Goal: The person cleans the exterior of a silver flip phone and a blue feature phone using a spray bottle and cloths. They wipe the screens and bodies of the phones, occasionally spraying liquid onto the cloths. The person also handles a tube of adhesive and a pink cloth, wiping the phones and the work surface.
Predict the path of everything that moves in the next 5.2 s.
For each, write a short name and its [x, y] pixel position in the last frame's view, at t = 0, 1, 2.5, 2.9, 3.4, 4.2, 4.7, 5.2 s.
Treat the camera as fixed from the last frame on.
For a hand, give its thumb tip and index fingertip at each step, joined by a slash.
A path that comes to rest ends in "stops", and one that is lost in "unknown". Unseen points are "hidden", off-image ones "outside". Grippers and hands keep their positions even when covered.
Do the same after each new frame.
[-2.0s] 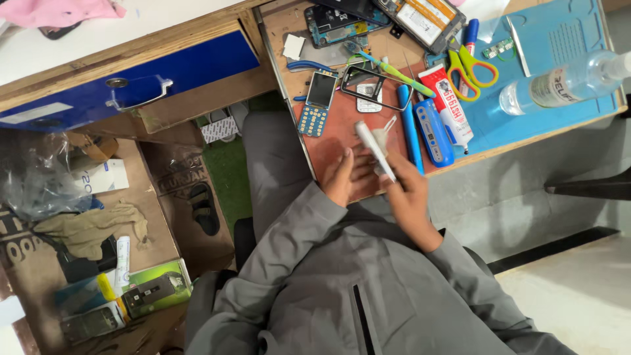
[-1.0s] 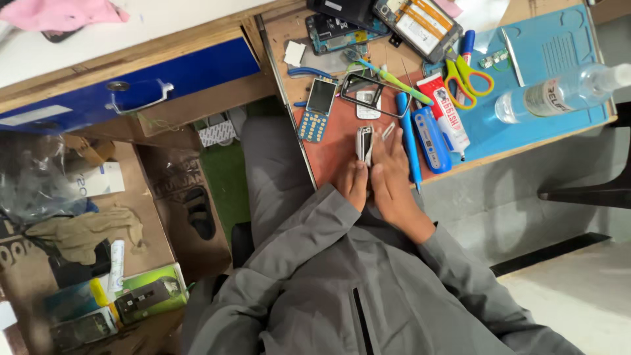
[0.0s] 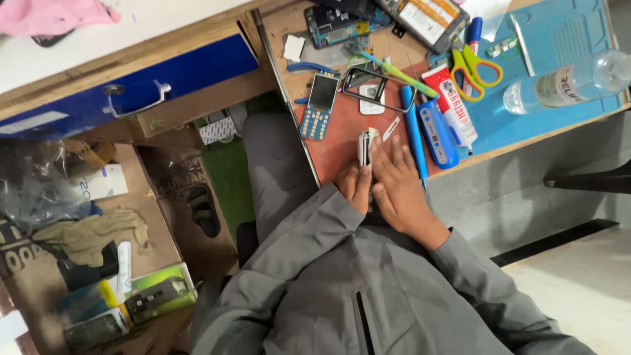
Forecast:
silver phone housing: [365, 150] [352, 141] [352, 149] [361, 147] [363, 144] [360, 153] [358, 149] [359, 158]
small white wiping cloth: [374, 137] [363, 119] [364, 142] [366, 151] [359, 205] stops
left hand: [364, 172]/[368, 167] [361, 173]/[359, 156] [344, 164]/[360, 152] [368, 166]/[360, 141] [364, 163]/[355, 120] [363, 172]/[357, 135] [359, 166]/[350, 130] [364, 176]/[347, 143]
right hand: [374, 179]/[375, 139] [366, 173]/[365, 135] [364, 177]/[366, 137] [374, 158]/[373, 146] [388, 136]/[394, 114] [382, 131]/[379, 127] [402, 96]/[389, 95] [410, 99]/[403, 101]

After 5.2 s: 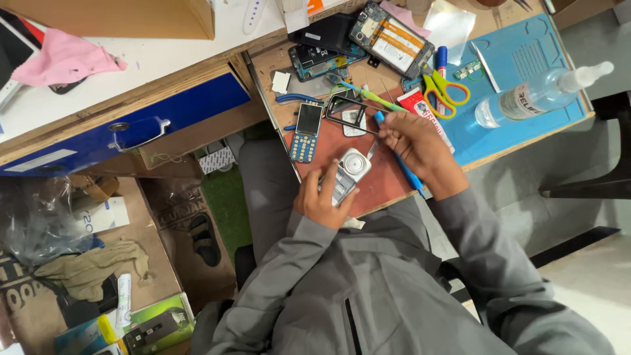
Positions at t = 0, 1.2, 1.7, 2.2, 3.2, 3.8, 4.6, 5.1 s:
silver phone housing: [348, 174] [346, 170] [349, 170] [346, 169] [352, 150] [352, 150] [352, 152] [342, 160]
red and white adhesive tube: [424, 114] [424, 114] [424, 114] [424, 114] [440, 120] [455, 114] [462, 120] [379, 193]
left hand: [355, 191]/[336, 161] [357, 187]/[337, 160] [355, 185]/[335, 157] [357, 185]/[337, 158] [369, 168]/[353, 139] [371, 168]/[351, 138] [374, 169]/[351, 134] [366, 201]/[360, 172]
right hand: [392, 118]/[386, 120] outside/[465, 0] unknown

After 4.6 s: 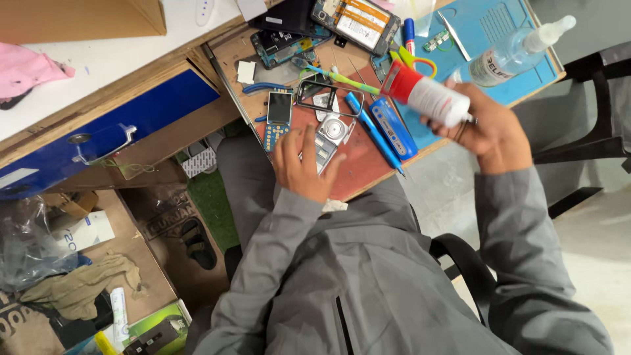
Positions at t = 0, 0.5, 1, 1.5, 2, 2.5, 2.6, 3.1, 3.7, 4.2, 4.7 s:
silver phone housing: [327, 141] [316, 151] stops
red and white adhesive tube: [425, 96] [348, 181] [269, 180] [243, 191] [207, 213] [199, 209] [204, 206] [231, 191] [234, 195] [234, 192] [230, 201]
pink cloth: [28, 69] [28, 69] [28, 69] [28, 69] outside [151, 150] [173, 152] [211, 153] [223, 179] [243, 163] [243, 155]
left hand: [343, 157]/[314, 124] [339, 190]/[327, 162] [286, 188]/[262, 173] [261, 198]/[232, 186] [226, 218]/[193, 219] [215, 221]/[183, 220] [219, 216]/[189, 213] [241, 206]/[214, 197] [242, 210]/[213, 199] [237, 211]/[208, 199] [237, 220]/[201, 211]
right hand: [453, 84]/[431, 95] [378, 144]/[363, 165] outside outside [50, 98]/[26, 93] [156, 127]/[147, 120] [182, 144]/[166, 137] [253, 150]/[215, 151] [237, 180]/[215, 165] [252, 148]/[235, 152] [251, 141]/[234, 150]

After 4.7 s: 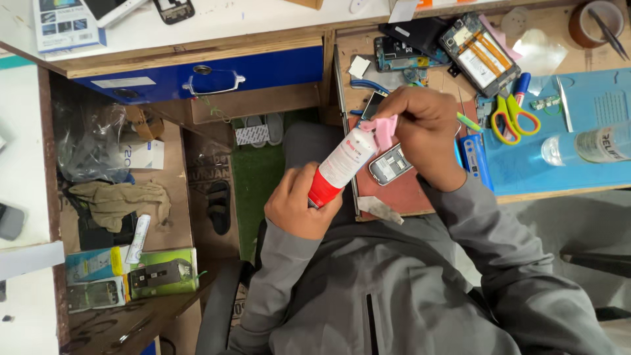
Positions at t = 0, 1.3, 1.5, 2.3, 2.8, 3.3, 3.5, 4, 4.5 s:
red and white adhesive tube: [341, 167] [329, 190] [334, 188] [332, 188] [329, 189] [343, 205] [364, 210] [379, 214] [382, 214]
pink cloth: [384, 129] [388, 152] [386, 162] [383, 170] [389, 151] [397, 180] [420, 201] [436, 213] [441, 214]
left hand: [335, 187]/[314, 165] [327, 199]/[305, 182] [323, 197]/[303, 181] [319, 202]/[302, 186] [318, 201]/[300, 184] [348, 217]/[327, 189] [367, 224]/[353, 190] [385, 228]/[373, 190] [387, 226]/[374, 189]
right hand: [389, 121]/[377, 122] [392, 144]/[386, 128] [387, 156]/[383, 139] [390, 149]/[386, 147] [398, 140]/[389, 126] [408, 171]/[399, 155] [428, 191]/[415, 177] [442, 205]/[431, 188] [449, 207]/[433, 188]

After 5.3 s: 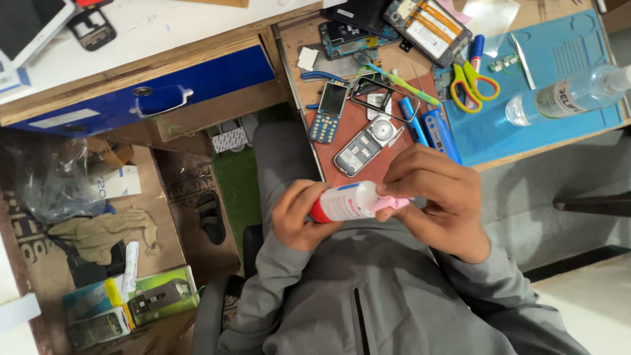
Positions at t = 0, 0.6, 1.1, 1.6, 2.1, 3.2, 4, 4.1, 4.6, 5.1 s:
red and white adhesive tube: [344, 202] [320, 233] [266, 184] [274, 185] [294, 166] [348, 172] [360, 184] stops
pink cloth: [391, 204] [361, 227] [299, 102] [167, 30] [303, 86] stops
small white tube cap: hidden hidden hidden hidden hidden [421, 149] [432, 168] stops
left hand: [343, 213]/[329, 188] [317, 268]/[324, 224] [283, 198]/[247, 187] [296, 202]/[267, 185] [313, 187]/[290, 164] [354, 190]/[332, 160] [361, 199]/[342, 166] stops
right hand: [379, 207]/[387, 187] [375, 208]/[362, 207] [277, 84]/[281, 95] [190, 36]/[158, 17] [409, 58]/[410, 57] [424, 155]/[422, 136] [432, 169]/[429, 160] stops

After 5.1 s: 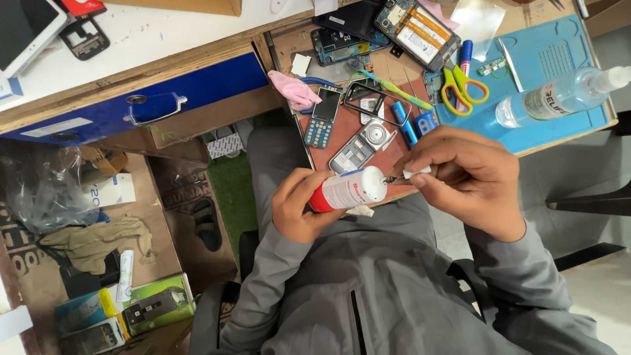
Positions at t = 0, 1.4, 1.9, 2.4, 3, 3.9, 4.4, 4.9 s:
red and white adhesive tube: [347, 189] [349, 199] [350, 199] [354, 195] [377, 190] [415, 183] [503, 49] [489, 44]
small white tube cap: [416, 173] [408, 182] [396, 189] [408, 188] [421, 196] hidden hidden hidden
left hand: [348, 206]/[329, 173] [353, 219]/[337, 181] [351, 223]/[337, 182] [346, 213]/[339, 177] [360, 203]/[367, 168] [401, 193]/[413, 157] [367, 184]/[365, 145] [355, 183]/[346, 152]
right hand: [416, 174]/[412, 165] [419, 188]/[414, 174] [410, 195]/[401, 184] [412, 193]/[425, 182] [423, 188]/[424, 202] [468, 189]/[463, 209] [527, 71]/[501, 82] [451, 93]/[464, 77]

